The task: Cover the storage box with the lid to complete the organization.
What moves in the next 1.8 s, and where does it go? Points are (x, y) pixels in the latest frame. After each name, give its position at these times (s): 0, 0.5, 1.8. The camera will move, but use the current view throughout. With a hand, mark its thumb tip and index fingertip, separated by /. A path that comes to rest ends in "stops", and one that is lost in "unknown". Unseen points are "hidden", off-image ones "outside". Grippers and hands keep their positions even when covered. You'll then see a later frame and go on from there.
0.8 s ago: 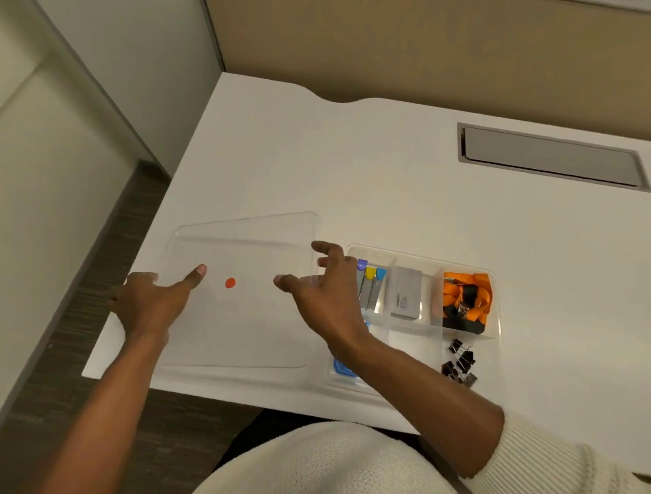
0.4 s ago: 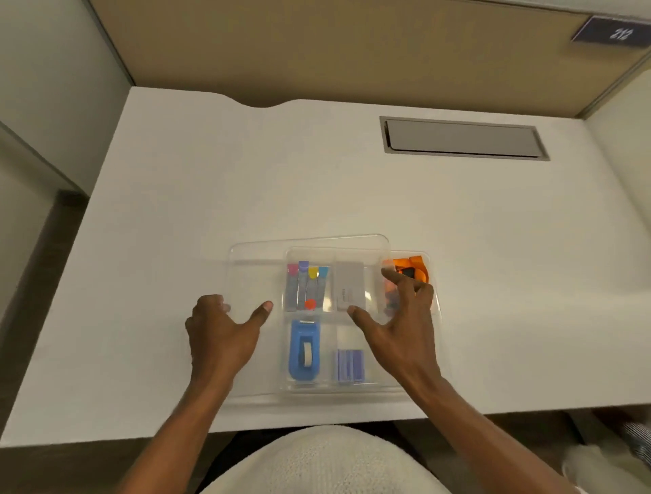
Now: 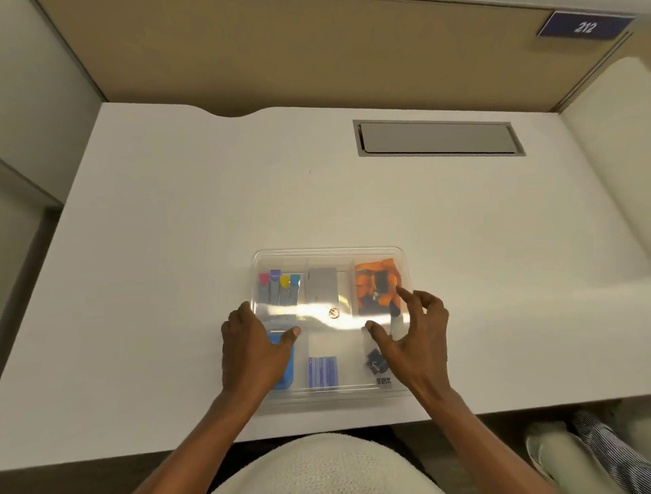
left hand: (298, 328)/(253, 307) (301, 341)/(246, 307) (309, 348)/(267, 295)
right hand: (369, 325)/(400, 290) (373, 335)/(400, 301) (355, 326)/(381, 283)

